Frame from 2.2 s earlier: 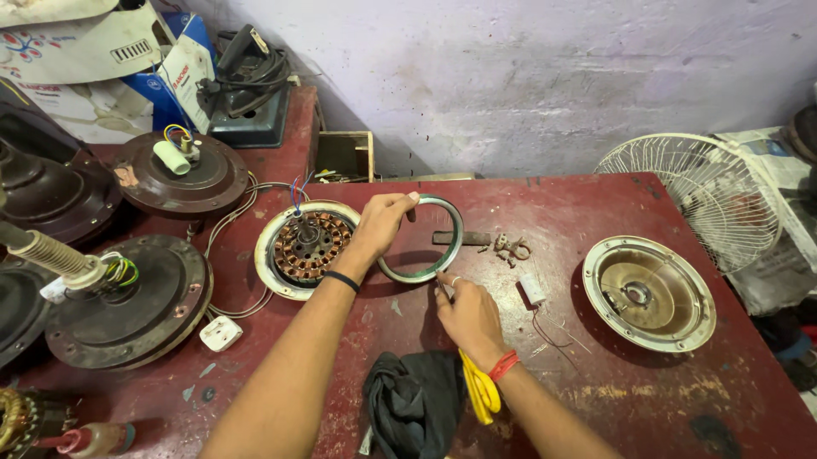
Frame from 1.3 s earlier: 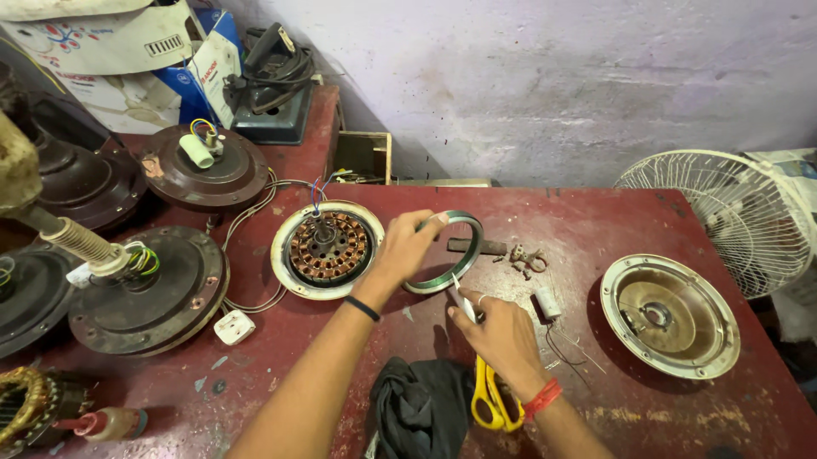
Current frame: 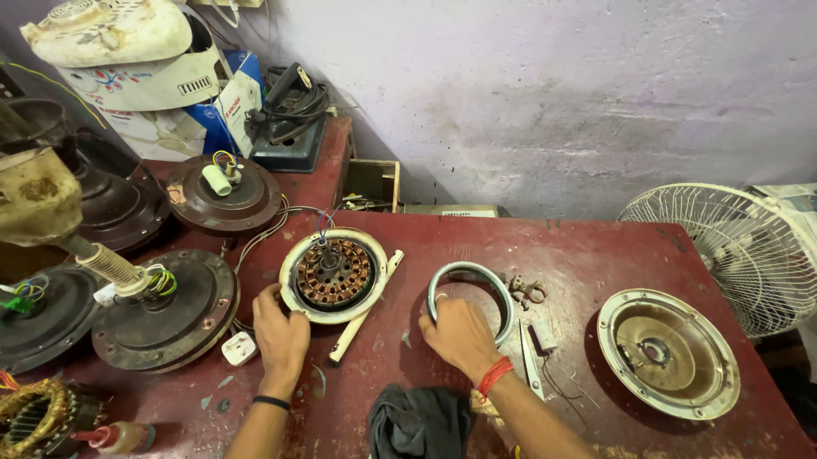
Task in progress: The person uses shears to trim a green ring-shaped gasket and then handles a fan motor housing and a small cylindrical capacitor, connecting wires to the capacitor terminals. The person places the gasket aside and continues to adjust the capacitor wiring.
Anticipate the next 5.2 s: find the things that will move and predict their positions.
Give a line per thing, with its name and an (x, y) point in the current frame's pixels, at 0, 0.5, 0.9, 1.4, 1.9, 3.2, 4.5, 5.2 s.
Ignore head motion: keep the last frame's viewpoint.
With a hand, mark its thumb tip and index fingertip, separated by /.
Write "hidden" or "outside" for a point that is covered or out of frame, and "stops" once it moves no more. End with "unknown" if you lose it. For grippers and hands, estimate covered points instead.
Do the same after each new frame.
white motor housing with copper stator: (333, 274) (330, 272) (342, 275) (349, 276) (352, 283) (372, 261) (365, 276) (365, 276)
grey power cord with white plug: (244, 265) (244, 265) (248, 244) (276, 219) (268, 242) (252, 361) (368, 322) outside
long cream plastic strip: (366, 307) (362, 307) (373, 313) (378, 314) (379, 322) (378, 322) (407, 335) (407, 335)
left hand: (293, 311)/(275, 285) (296, 314)/(266, 273) (285, 261)/(251, 225) (289, 249)/(290, 203) (306, 252)/(301, 223) (306, 425)/(304, 400) (359, 233)/(399, 241) (427, 227)/(436, 223)
right hand: (424, 316)/(436, 310) (366, 279)/(376, 279) (389, 284)/(385, 286) (395, 290)/(390, 290) (390, 303)/(387, 298) (407, 281)/(402, 273) (516, 232)/(491, 178) outside/(814, 274)

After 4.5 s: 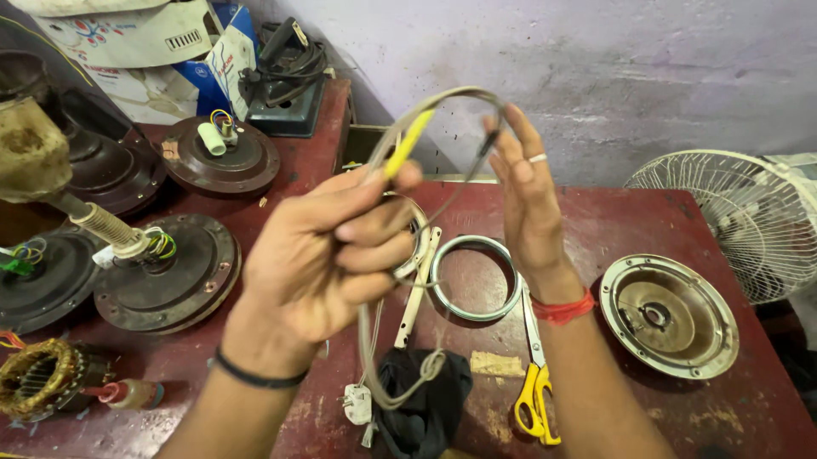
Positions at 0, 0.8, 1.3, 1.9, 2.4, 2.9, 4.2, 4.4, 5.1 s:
green metal ring: (476, 278) (476, 278) (476, 278) (476, 278) (478, 277) (458, 260) (441, 240) (444, 243) (450, 240)
yellow-handled scissors: (536, 370) (536, 370) (536, 370) (536, 370) (528, 363) (542, 341) (532, 302) stops
grey power cord with white plug: (380, 217) (637, 385) hidden hidden hidden hidden hidden hidden hidden
long cream plastic strip: (417, 288) (417, 288) (409, 280) (422, 240) (395, 306) stops
left hand: (363, 169)/(405, 175) (430, 175)/(439, 173) (435, 269)/(437, 259) (433, 278)/(427, 259) (442, 285)/(432, 260) (443, 236)/(434, 225) (451, 205)/(457, 195) (457, 211)/(461, 200) (470, 199)/(469, 194)
right hand: (520, 174)/(495, 125) outside unknown

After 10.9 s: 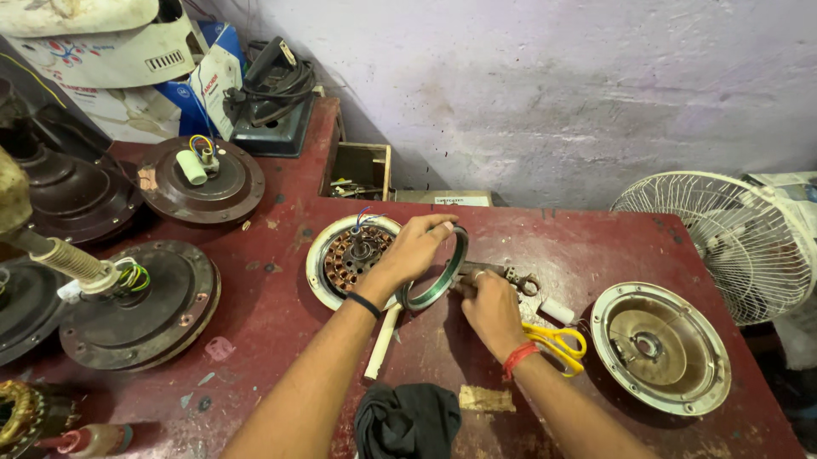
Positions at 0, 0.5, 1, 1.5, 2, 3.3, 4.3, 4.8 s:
yellow-handled scissors: (529, 331) (497, 378) (516, 354) (510, 357) (522, 342) (520, 348) (527, 328) (511, 356)
left hand: (446, 227)/(453, 221) (437, 243)/(448, 234) (436, 245)/(449, 235) (436, 239)/(446, 230) (433, 235)/(445, 229) (436, 234)/(445, 228) stops
right hand: (467, 297)/(462, 293) (445, 319)/(443, 311) (446, 307)/(443, 304) (448, 305)/(446, 301) (451, 302)/(455, 301) (449, 303)/(449, 297) (459, 290)/(460, 288) (449, 305)/(451, 302)

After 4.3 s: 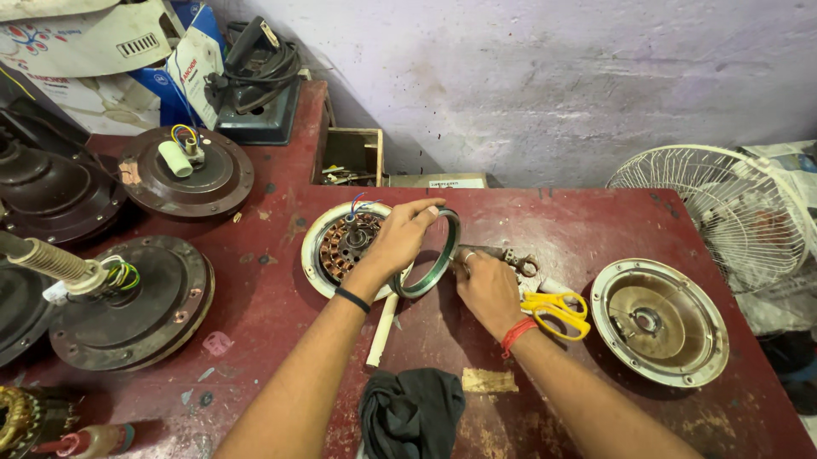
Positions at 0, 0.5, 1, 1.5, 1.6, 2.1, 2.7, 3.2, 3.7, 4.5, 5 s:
green metal ring: (425, 251) (427, 252) (427, 269) (439, 269) (443, 259) (429, 258) stops
yellow-handled scissors: (529, 303) (513, 332) (513, 337) (515, 345) (517, 348) (509, 355) (529, 313) (526, 320) (523, 326) (523, 335) (511, 348)
left hand: (434, 211)/(441, 204) (438, 212)/(446, 204) (438, 241)/(444, 232) (461, 236)/(456, 231) (458, 237)/(459, 225) (447, 224)/(444, 241) (443, 211)/(428, 241) (447, 210)/(430, 241) (454, 214)/(436, 241) (445, 221)/(420, 248) (439, 221)/(418, 248)
right hand: (459, 269)/(460, 267) (449, 284)/(452, 281) (439, 295)/(443, 292) (447, 296)/(450, 292) (451, 296)/(455, 291) (459, 289)/(459, 285) (457, 274)/(457, 267) (457, 274)/(456, 270) (454, 281)/(452, 276) (451, 288)/(448, 284) (439, 295)/(437, 288)

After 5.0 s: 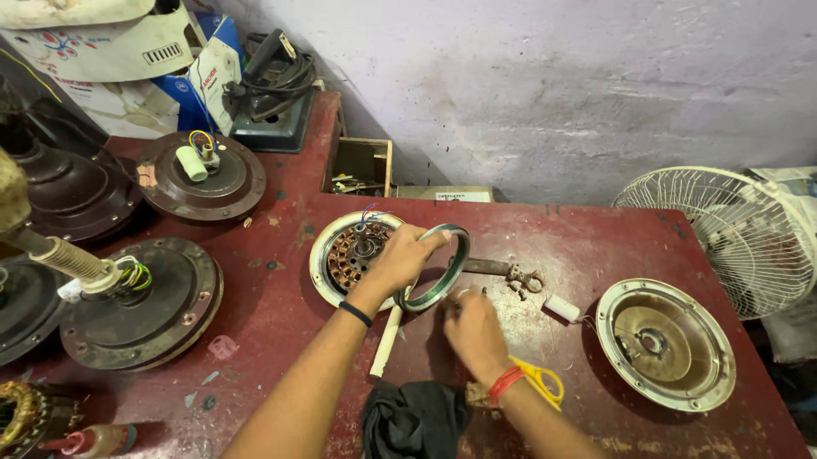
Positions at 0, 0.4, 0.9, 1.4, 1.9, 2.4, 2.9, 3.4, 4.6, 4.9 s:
yellow-handled scissors: (513, 366) (499, 381) (488, 392) (491, 388) (466, 413) (487, 384) (492, 381) (513, 373) (492, 400) (492, 402)
left hand: (445, 235)/(423, 261) (437, 234)/(415, 261) (437, 235)/(417, 260) (441, 236)/(420, 262) (429, 235)/(408, 263) (424, 236)/(405, 266) (431, 243)/(428, 263) (457, 248)/(454, 255) (424, 232)/(420, 261) (425, 232)/(421, 259)
right hand: (442, 309)/(441, 302) (435, 313)/(434, 308) (432, 314)/(430, 310) (430, 315)/(427, 313) (420, 319)/(419, 321) (425, 315)/(427, 317) (434, 312)/(436, 313) (454, 316)/(453, 307) (441, 316)/(440, 310) (441, 316)/(440, 312)

